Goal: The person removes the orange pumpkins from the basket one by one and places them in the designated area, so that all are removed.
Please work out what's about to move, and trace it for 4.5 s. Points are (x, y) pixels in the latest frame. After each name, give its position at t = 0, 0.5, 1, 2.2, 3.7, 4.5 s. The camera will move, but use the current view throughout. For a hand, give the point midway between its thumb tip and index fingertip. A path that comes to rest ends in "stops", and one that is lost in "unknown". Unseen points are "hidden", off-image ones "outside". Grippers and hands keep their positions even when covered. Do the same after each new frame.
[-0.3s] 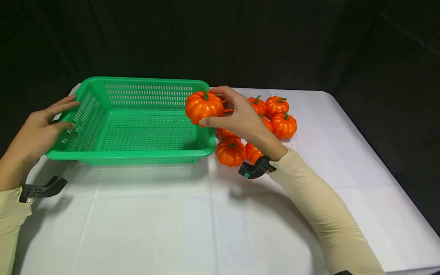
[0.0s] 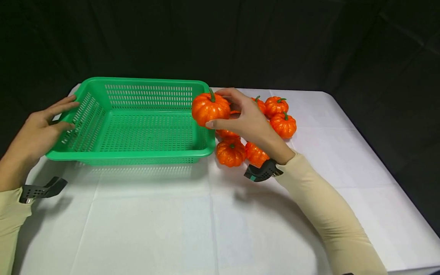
small orange pumpkin: (210, 109) (230, 114) (246, 117) (281, 126) (290, 144) (289, 148)
right hand: (220, 109) (238, 113) (252, 115) (286, 124) (295, 140) (293, 146)

